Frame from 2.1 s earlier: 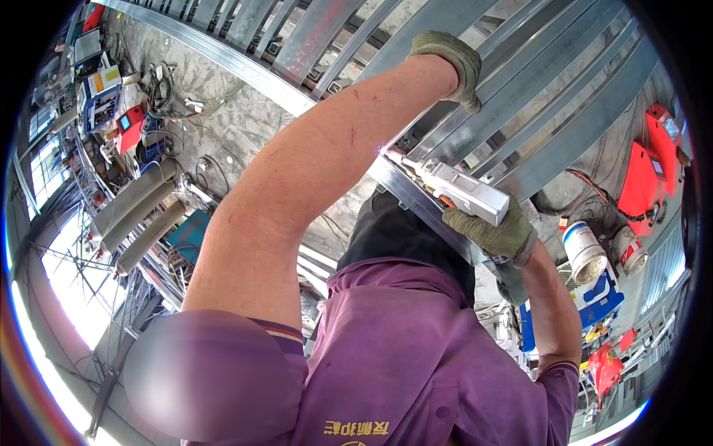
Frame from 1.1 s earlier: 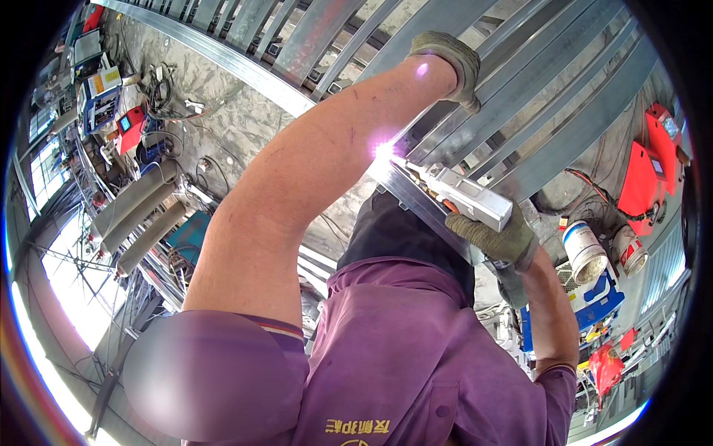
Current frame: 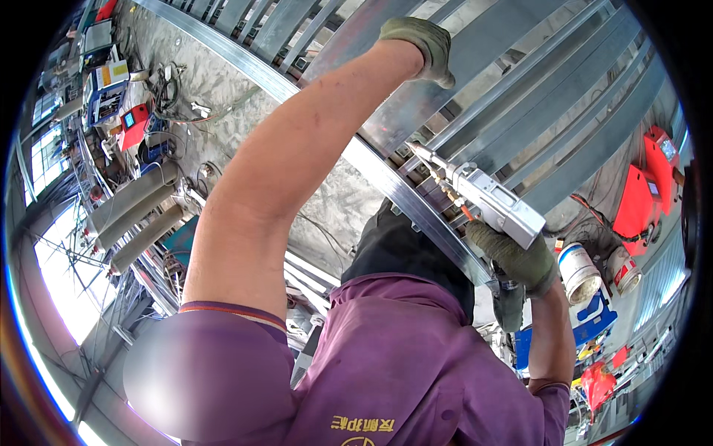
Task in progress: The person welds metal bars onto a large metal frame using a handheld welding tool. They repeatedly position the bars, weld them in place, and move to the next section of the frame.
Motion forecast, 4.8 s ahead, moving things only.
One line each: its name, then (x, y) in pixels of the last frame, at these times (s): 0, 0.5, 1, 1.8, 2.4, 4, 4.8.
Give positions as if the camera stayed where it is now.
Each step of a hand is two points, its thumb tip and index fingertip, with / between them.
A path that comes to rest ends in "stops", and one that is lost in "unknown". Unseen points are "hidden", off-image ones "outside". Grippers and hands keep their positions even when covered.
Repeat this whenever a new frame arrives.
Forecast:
silver handheld laser welding gun: (492, 203) (458, 167) (449, 165) (446, 164) (448, 165) (455, 174) (459, 181)
left hand: (445, 82)/(429, 61) (448, 85)/(432, 59) (455, 89)/(432, 57) (455, 88)/(429, 59) (458, 90)/(430, 60) (454, 89)/(429, 57) (452, 89)/(428, 57)
right hand: (472, 233)/(472, 203) (436, 199)/(436, 172) (428, 194)/(428, 168) (428, 194)/(427, 168) (429, 197)/(429, 168) (439, 205)/(434, 177) (442, 212)/(442, 182)

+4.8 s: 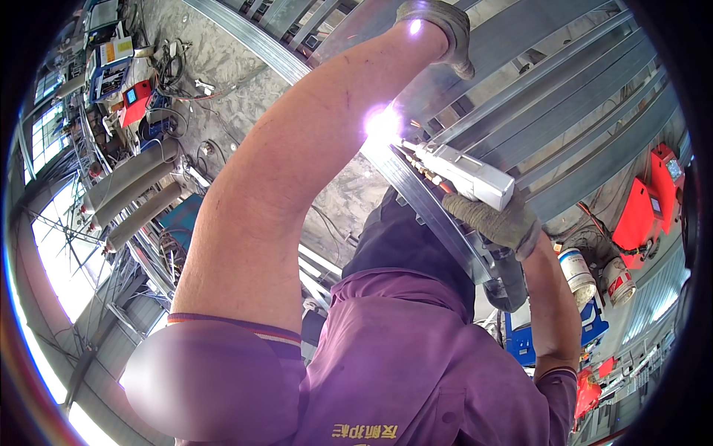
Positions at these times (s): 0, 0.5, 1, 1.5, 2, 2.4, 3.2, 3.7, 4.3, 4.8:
silver handheld laser welding gun: (468, 176) (470, 179) (472, 183) (474, 188) (477, 193) (481, 181) (461, 163) stops
right hand: (448, 206)/(450, 176) (450, 209)/(453, 179) (452, 212)/(454, 182) (455, 215)/(455, 183) (458, 221)/(458, 193) (456, 212)/(456, 182) (437, 192)/(438, 169) (436, 191)/(437, 166) (438, 194)/(439, 170) (440, 196)/(440, 173)

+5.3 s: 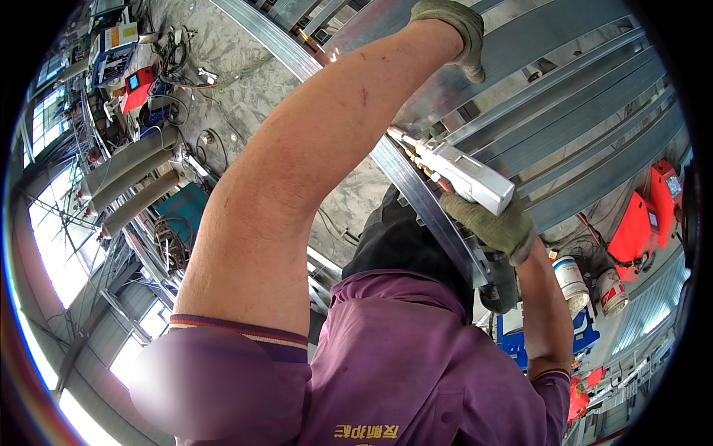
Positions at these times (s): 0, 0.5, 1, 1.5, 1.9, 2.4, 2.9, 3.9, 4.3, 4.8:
silver handheld laser welding gun: (468, 177) (469, 171) (462, 170) (459, 172) (459, 171) (461, 172) (462, 175) (466, 182) (469, 186) (492, 238)
right hand: (446, 203)/(448, 179) (444, 197)/(445, 175) (438, 196)/(439, 172) (438, 197)/(439, 172) (436, 196)/(439, 175) (437, 198)/(441, 176) (440, 202)/(443, 177) (444, 208)/(447, 183) (449, 211)/(455, 188) (472, 260)/(479, 241)

